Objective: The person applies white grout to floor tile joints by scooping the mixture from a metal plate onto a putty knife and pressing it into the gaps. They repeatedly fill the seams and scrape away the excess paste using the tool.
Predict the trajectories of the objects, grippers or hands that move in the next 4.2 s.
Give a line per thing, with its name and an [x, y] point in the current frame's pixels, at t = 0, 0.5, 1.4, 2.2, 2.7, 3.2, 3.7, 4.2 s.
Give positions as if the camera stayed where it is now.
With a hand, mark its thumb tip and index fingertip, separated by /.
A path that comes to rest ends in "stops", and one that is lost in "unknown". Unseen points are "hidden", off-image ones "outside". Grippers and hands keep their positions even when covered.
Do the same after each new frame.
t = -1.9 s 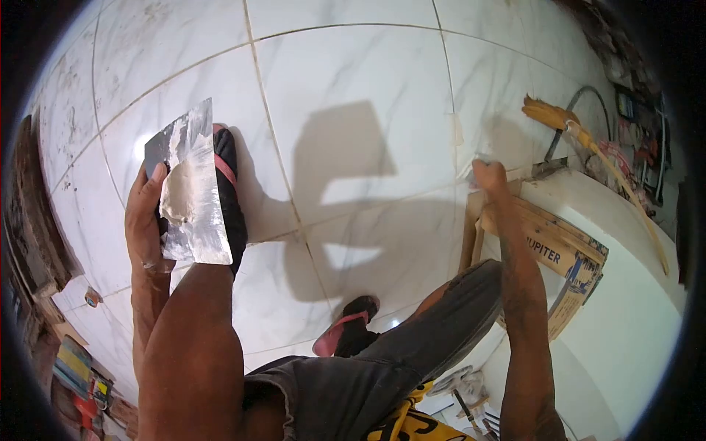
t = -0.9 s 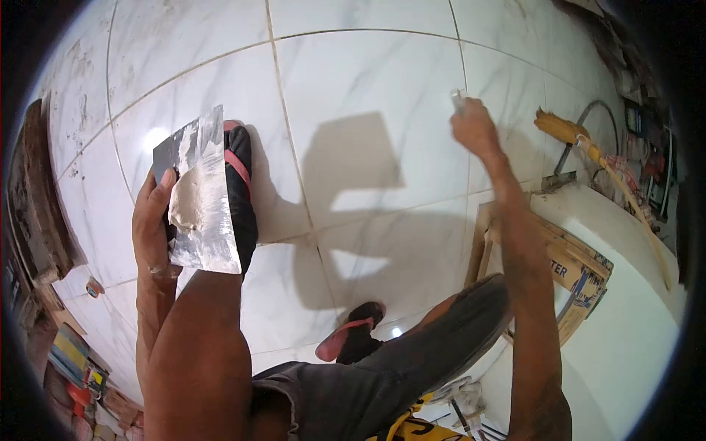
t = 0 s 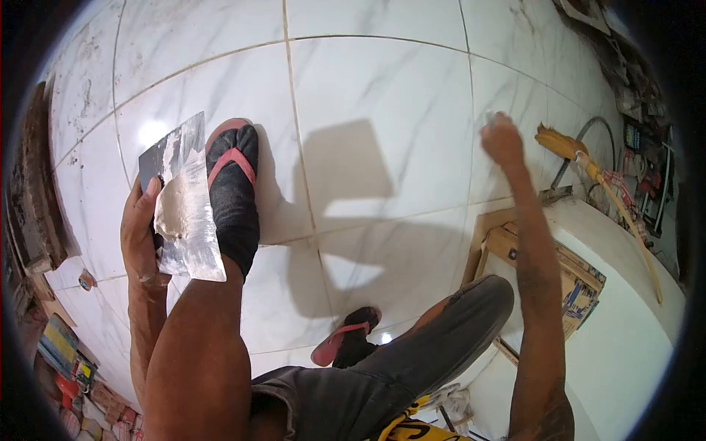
metal plate with white grout: [183, 198] [195, 192] [184, 209] [178, 205] [171, 208] [176, 205] [174, 209] [181, 204]
putty knife: [491, 119] [486, 182] [475, 98] [499, 108] [489, 60] [500, 82] [488, 55] [492, 40]
left hand: [148, 181]/[169, 162] [159, 170]/[176, 152] [150, 193]/[167, 170] [144, 185]/[163, 162] [138, 186]/[159, 166] [141, 178]/[164, 154] [140, 186]/[161, 163] [148, 176]/[169, 154]
right hand: [484, 128]/[492, 121] [493, 175]/[492, 182] [474, 88]/[483, 83] [499, 101]/[502, 112] [488, 45]/[490, 52] [495, 72]/[503, 83] [482, 45]/[491, 50] [499, 48]/[498, 36]

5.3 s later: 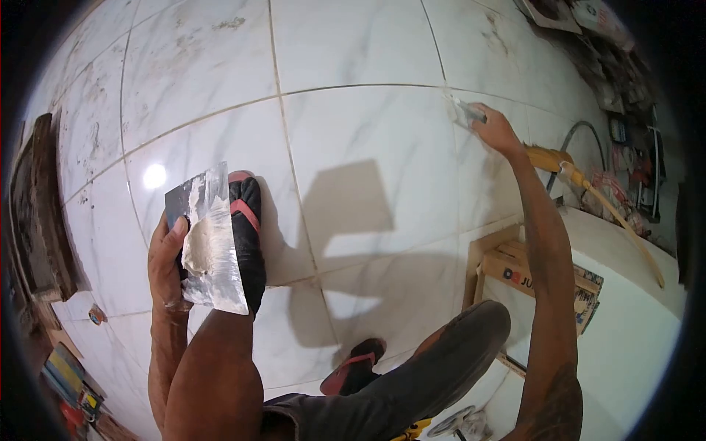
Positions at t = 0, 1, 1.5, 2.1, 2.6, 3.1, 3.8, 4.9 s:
metal plate with white grout: [205, 239] [192, 255] [193, 249] [197, 249] [197, 249] [205, 244] stops
putty knife: [467, 112] [421, 73] [404, 83] [397, 73] [376, 70] [411, 79] [350, 98] [316, 82]
left hand: [177, 219]/[193, 197] [164, 236]/[179, 215] [163, 229]/[180, 210] [167, 231]/[182, 212] [166, 227]/[184, 208] [172, 222]/[193, 199] stops
right hand: [476, 122]/[471, 106] [415, 80]/[426, 80] [416, 101]/[410, 78] [392, 79]/[401, 77] [387, 89]/[383, 73] [406, 81]/[415, 81] [362, 120]/[352, 101] [329, 92]/[319, 73]

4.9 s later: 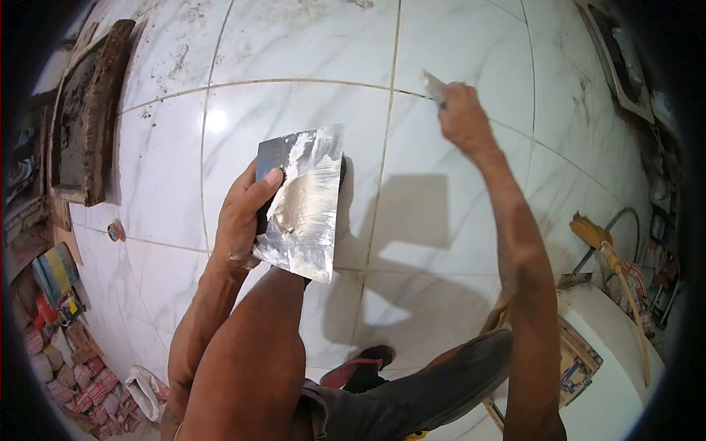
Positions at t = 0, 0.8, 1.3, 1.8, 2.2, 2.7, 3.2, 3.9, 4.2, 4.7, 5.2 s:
metal plate with white grout: [299, 202] [304, 195] [298, 200] [295, 198] [303, 191] [342, 162] [358, 165] [345, 180] [301, 185] [278, 173] [307, 174]
putty knife: [436, 88] [379, 82] [406, 112] [358, 76] [440, 127] [404, 183] [405, 189] [529, 149] [503, 114] [378, 147] [520, 186]
left hand: [275, 167]/[294, 153] [283, 162]/[300, 150] [274, 169]/[292, 157] [273, 170]/[288, 159] [284, 167]/[297, 161] [324, 135]/[336, 137] [338, 133]/[353, 127] [324, 148]/[330, 137] [277, 158]/[288, 147] [250, 156]/[263, 140] [282, 150]/[292, 138]
right hand: [445, 103]/[441, 82] [386, 92]/[386, 90] [426, 134]/[411, 113] [361, 82]/[370, 83] [466, 129]/[448, 122] [417, 216]/[412, 173] [432, 220]/[412, 205] [531, 153]/[536, 152] [493, 117]/[503, 117] [390, 147]/[388, 140] [528, 187]/[524, 182]

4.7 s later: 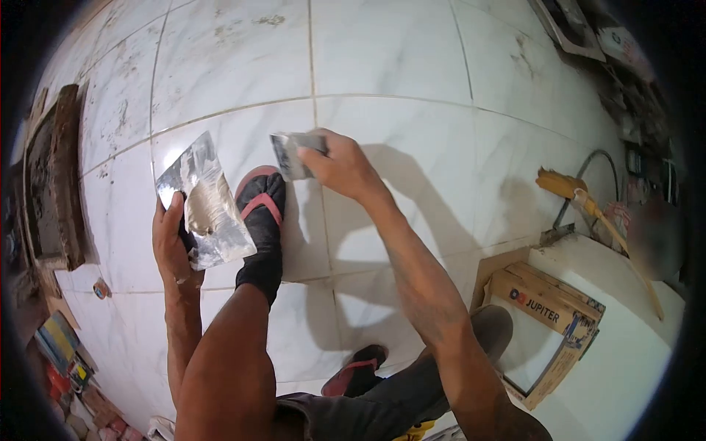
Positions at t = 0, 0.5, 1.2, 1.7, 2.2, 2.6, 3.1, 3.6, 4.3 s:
metal plate with white grout: [205, 204] [229, 198] [368, 94] [434, 39] outside outside outside outside outside
putty knife: [297, 154] [463, 153] [470, 109] [506, 86] [576, 31] [588, 83] [493, 13] [499, 25] [496, 26]
left hand: [175, 195]/[187, 177] [199, 183]/[212, 168] [349, 63]/[362, 71] [428, 10]/[439, 24] outside outside outside outside outside
right hand: [306, 151]/[307, 144] [471, 153]/[467, 148] [491, 137]/[481, 105] [516, 105]/[514, 86] [584, 56]/[588, 26] [603, 116]/[602, 87] [521, 29]/[498, 21] [521, 40]/[505, 28] [517, 37]/[496, 28]

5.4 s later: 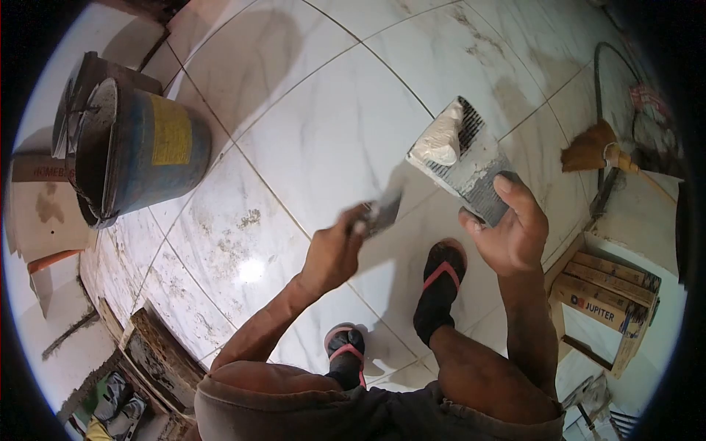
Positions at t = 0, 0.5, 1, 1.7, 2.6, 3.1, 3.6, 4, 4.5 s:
metal plate with white grout: [377, 215] [351, 197] [356, 200] [353, 202] [345, 216] [347, 224] [332, 263] [323, 289] [313, 292]
putty knife: [463, 160] [409, 199] [405, 202] [465, 198] [429, 221] [392, 222] [482, 155] [463, 140] [467, 134]
left hand: [360, 232]/[363, 206] [326, 181]/[341, 170] [336, 184]/[345, 171] [333, 184]/[342, 173] [326, 194]/[340, 185] [337, 200]/[349, 191] [322, 245]/[328, 237] [311, 274]/[319, 265] [299, 278]/[307, 268]
right hand: [508, 182]/[482, 154] [420, 235]/[407, 192] [433, 227]/[414, 206] [480, 220]/[474, 193] [458, 240]/[433, 210] [432, 239]/[407, 223] [491, 163]/[495, 149] [465, 158]/[470, 143] [466, 139]/[474, 126]

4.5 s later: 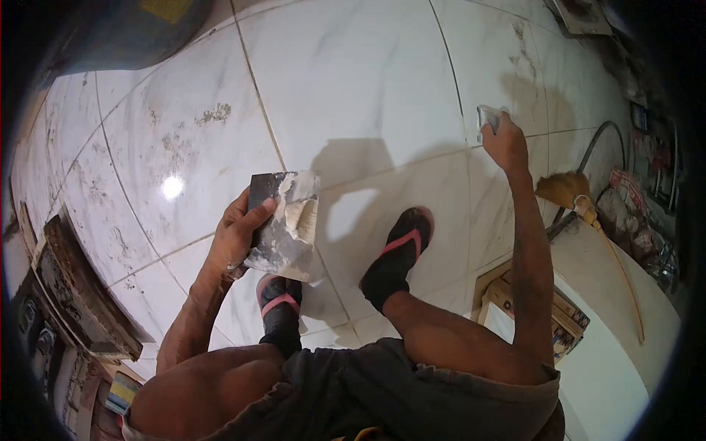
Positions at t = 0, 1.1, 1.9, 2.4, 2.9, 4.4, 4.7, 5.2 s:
putty knife: [489, 121] [486, 117] [469, 111] [459, 102] [457, 80] [442, 89] [469, 72] [477, 132]
left hand: [272, 201]/[280, 190] [258, 208]/[266, 195] [271, 201]/[280, 189] [266, 203]/[276, 190] [265, 203]/[274, 190] [263, 195]/[273, 179] [258, 198]/[267, 185] [250, 202]/[259, 184]
right hand: [488, 126]/[497, 118] [485, 127]/[492, 120] [466, 105]/[470, 113] [456, 106]/[461, 102] [457, 71]/[461, 80] [444, 105]/[447, 91] [483, 90]/[478, 69] [497, 151]/[489, 133]

